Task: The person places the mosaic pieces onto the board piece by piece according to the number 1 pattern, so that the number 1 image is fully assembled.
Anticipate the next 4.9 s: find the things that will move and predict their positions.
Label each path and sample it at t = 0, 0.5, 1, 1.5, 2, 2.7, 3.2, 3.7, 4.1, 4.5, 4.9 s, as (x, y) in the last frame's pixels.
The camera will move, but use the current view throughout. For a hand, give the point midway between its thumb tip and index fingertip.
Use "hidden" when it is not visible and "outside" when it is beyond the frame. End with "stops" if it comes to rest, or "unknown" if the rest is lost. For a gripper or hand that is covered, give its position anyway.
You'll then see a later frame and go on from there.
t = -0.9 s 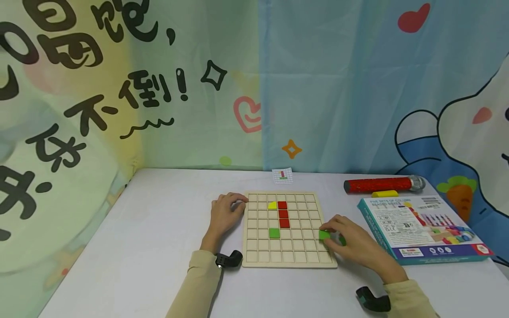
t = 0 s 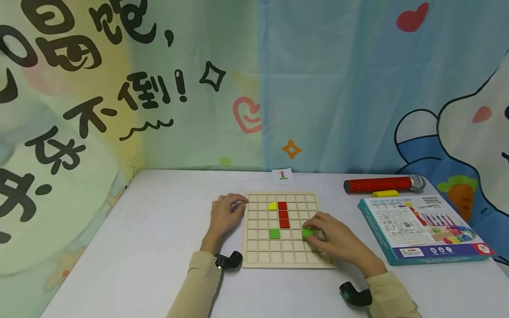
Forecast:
green square mosaic tile: (308, 232) (299, 233) (293, 232) (290, 228) stops
left hand: (252, 201) (259, 207) (264, 215) (266, 211) stops
right hand: (310, 231) (302, 232) (294, 231) (294, 226) (293, 227) (331, 227) (342, 239) (344, 240) (344, 240) (343, 239) (340, 232)

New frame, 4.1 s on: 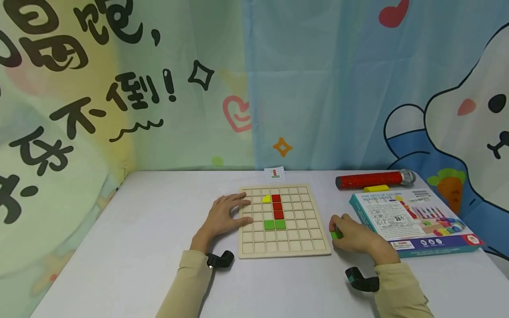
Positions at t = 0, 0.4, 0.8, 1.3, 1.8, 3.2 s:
green square mosaic tile: (337, 234) (336, 234) (332, 228) (322, 221) (311, 220) (290, 223)
right hand: (335, 236) (334, 235) (331, 227) (321, 220) (310, 219) (296, 223)

